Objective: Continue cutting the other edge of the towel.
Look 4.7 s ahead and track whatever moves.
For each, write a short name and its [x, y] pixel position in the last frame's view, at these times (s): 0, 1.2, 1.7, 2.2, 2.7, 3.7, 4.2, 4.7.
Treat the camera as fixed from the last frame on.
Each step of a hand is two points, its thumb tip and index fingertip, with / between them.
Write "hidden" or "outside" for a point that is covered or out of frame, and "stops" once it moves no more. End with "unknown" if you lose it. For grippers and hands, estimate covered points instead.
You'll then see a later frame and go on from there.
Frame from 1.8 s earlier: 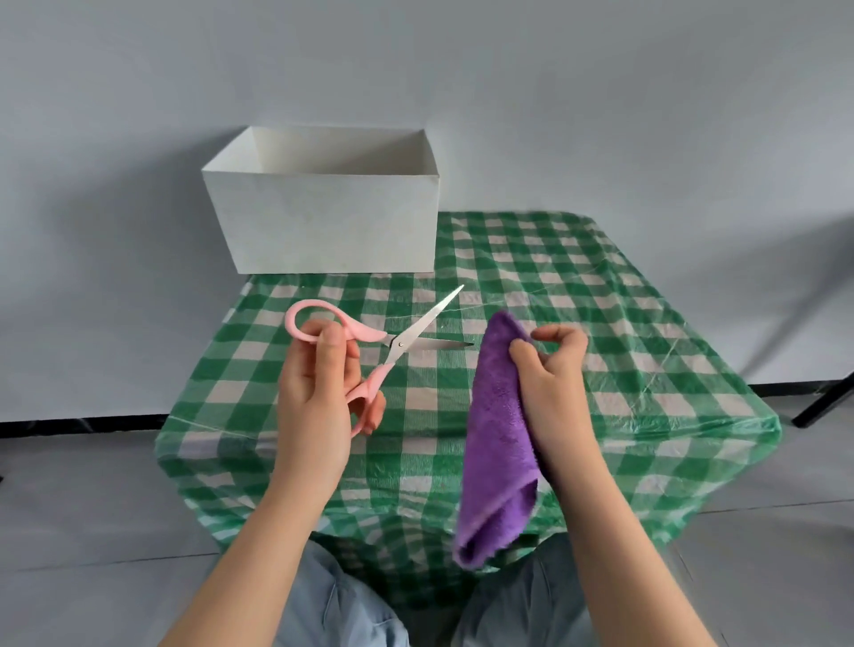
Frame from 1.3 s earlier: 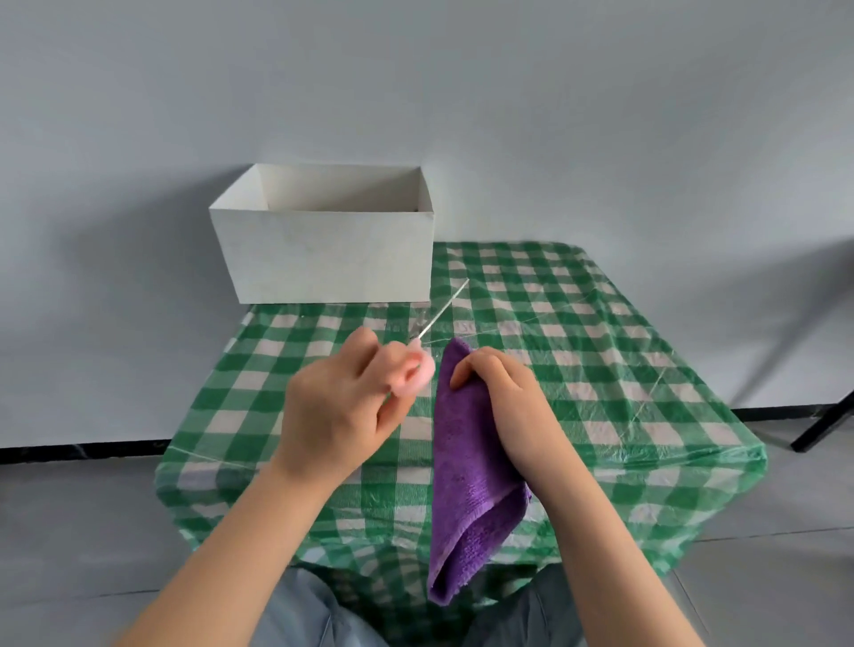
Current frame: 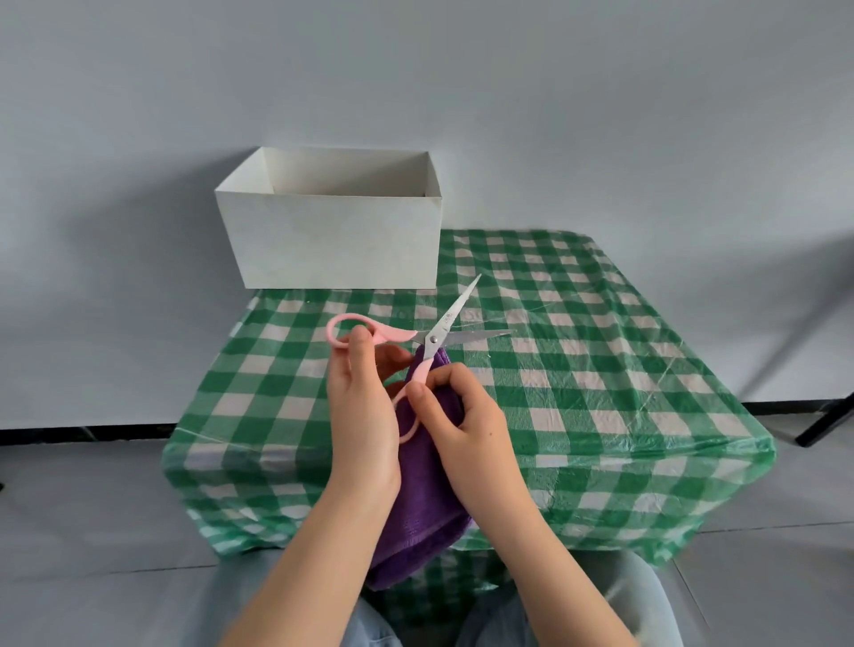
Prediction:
pink-handled scissors: [428, 341] [408, 328] [419, 293] [417, 261] [420, 275] stops
purple towel: [423, 487] [453, 419] [463, 383] [462, 345] [458, 354] [452, 357] stops
left hand: [360, 326]/[391, 334] [382, 310]/[410, 328] [386, 271]/[410, 286] [403, 246]/[422, 264] [391, 259]/[415, 274] [396, 260]/[415, 277] stops
right hand: [407, 383]/[413, 396] [461, 355]/[444, 329] [452, 313]/[452, 291] [450, 285]/[448, 268] [451, 304]/[445, 283] [445, 304]/[442, 290] stops

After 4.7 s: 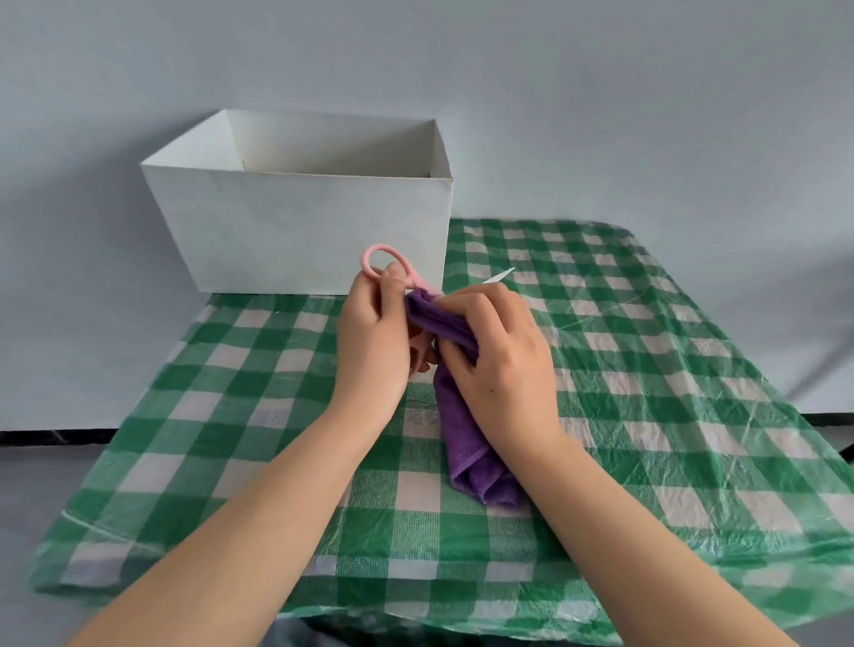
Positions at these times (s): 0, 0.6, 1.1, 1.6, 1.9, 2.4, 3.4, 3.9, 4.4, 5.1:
pink-handled scissors: [419, 283] [413, 285] [415, 287] [442, 303] [420, 283] [421, 285] [443, 302] [407, 284] [416, 284] [450, 306]
purple towel: [455, 403] [460, 402] [466, 399] [479, 386] [465, 393] [465, 398] [474, 391] [461, 400] [463, 397] [477, 389]
left hand: [389, 259]/[414, 284] [387, 261]/[414, 284] [388, 264]/[416, 286] [391, 264]/[423, 287] [398, 260]/[424, 282] [397, 258]/[426, 278] [395, 266]/[426, 289] [394, 270]/[416, 294] [393, 262]/[421, 280] [406, 267]/[434, 290]
right hand: [450, 327]/[446, 304] [454, 327]/[452, 305] [458, 318]/[459, 300] [486, 302]/[495, 286] [462, 314]/[469, 299] [457, 315]/[462, 297] [471, 309]/[479, 289] [454, 319]/[454, 302] [456, 312]/[461, 297] [478, 302]/[488, 293]

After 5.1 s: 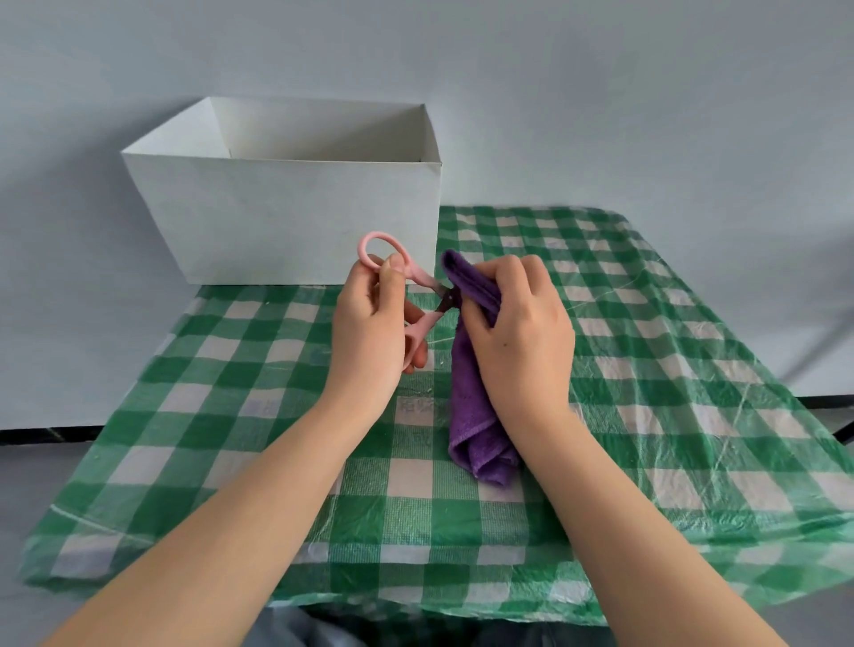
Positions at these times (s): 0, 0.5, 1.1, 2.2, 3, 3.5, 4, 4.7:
pink-handled scissors: [440, 292] [438, 292] [441, 295] [435, 291] [439, 291] [439, 292] [405, 292] [417, 364]
purple towel: [470, 376] [469, 375] [477, 371] [468, 377] [470, 378] [474, 380] [462, 417] [459, 465]
left hand: [394, 254]/[423, 277] [390, 255]/[419, 278] [393, 255]/[420, 278] [383, 249]/[402, 278] [392, 254]/[417, 282] [389, 254]/[412, 280] [368, 272]/[403, 292] [321, 334]/[364, 354]
right hand: [469, 288]/[479, 279] [464, 289]/[475, 282] [483, 285]/[491, 278] [464, 290]/[475, 280] [463, 286]/[475, 284] [462, 289]/[475, 290] [443, 311]/[456, 303] [464, 333]/[481, 331]

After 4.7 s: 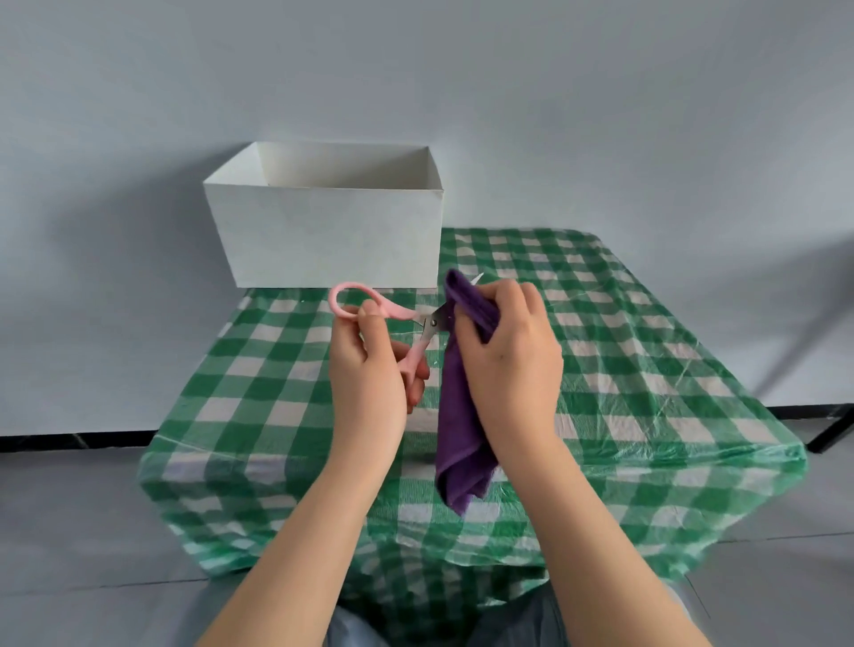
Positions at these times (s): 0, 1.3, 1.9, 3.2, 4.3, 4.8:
pink-handled scissors: [428, 320] [409, 342] [412, 352] [397, 364] [396, 371] [410, 370]
purple towel: [458, 398] [502, 390] [486, 410] [540, 391] [526, 368] [513, 382]
left hand: [364, 298]/[392, 314] [345, 321]/[374, 335] [347, 328]/[376, 345] [336, 335]/[360, 368] [346, 349]/[356, 382] [372, 348]/[374, 381]
right hand: [460, 303]/[473, 303] [495, 290]/[504, 287] [458, 317]/[469, 313] [489, 320]/[495, 312] [467, 310]/[466, 302] [443, 334]/[429, 324]

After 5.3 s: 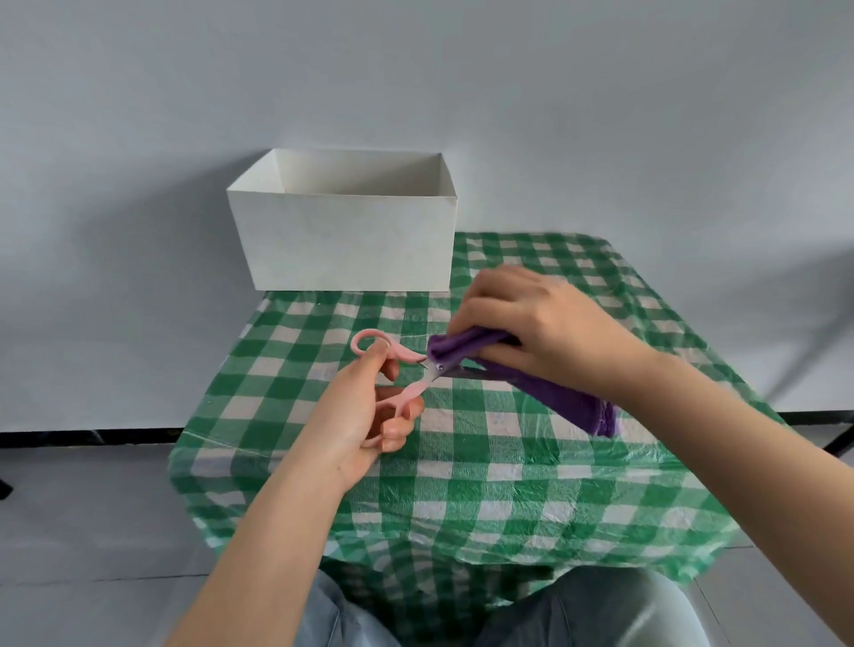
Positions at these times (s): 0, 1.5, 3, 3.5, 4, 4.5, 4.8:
pink-handled scissors: [430, 368] [409, 344] [405, 342] [424, 326] [432, 323] stops
purple towel: [534, 386] [449, 428] [428, 450] [445, 418] [453, 403] stops
left hand: [389, 346]/[396, 377] [376, 338]/[409, 343] [386, 339]/[411, 349] [401, 324]/[414, 326] [415, 316]/[418, 316] [417, 316]/[422, 317] [417, 309]/[416, 311]
right hand: [464, 335]/[453, 321] [436, 318]/[430, 306] [424, 342]/[432, 351] [447, 313]/[451, 324] [455, 305]/[459, 315] [461, 301]/[464, 310] [461, 298]/[463, 307]

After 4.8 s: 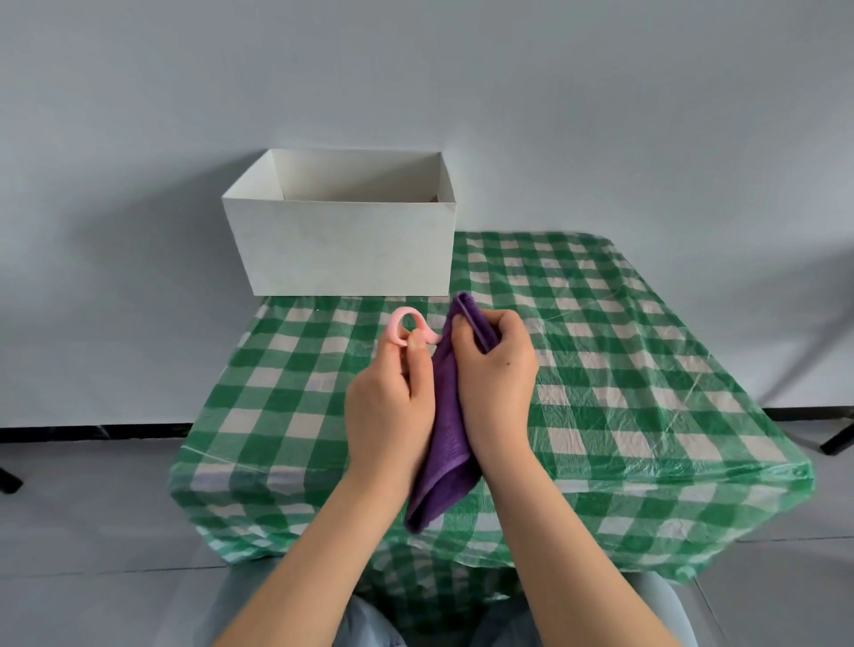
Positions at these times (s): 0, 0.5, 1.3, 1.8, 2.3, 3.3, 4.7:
pink-handled scissors: [430, 336] [422, 332] [425, 328] [426, 329] [419, 322] [424, 320] [442, 271]
purple towel: [448, 414] [437, 435] [440, 436] [442, 433] [433, 438] [436, 428] [456, 363]
left hand: [413, 328]/[412, 327] [403, 330]/[403, 325] [410, 325]/[412, 322] [409, 326]/[411, 326] [404, 319]/[410, 325] [407, 316]/[411, 315] [426, 266]/[445, 281]
right hand: [458, 315]/[460, 324] [442, 331]/[444, 342] [446, 330]/[449, 341] [447, 329]/[451, 338] [438, 332]/[443, 340] [443, 326]/[447, 333] [463, 270]/[467, 279]

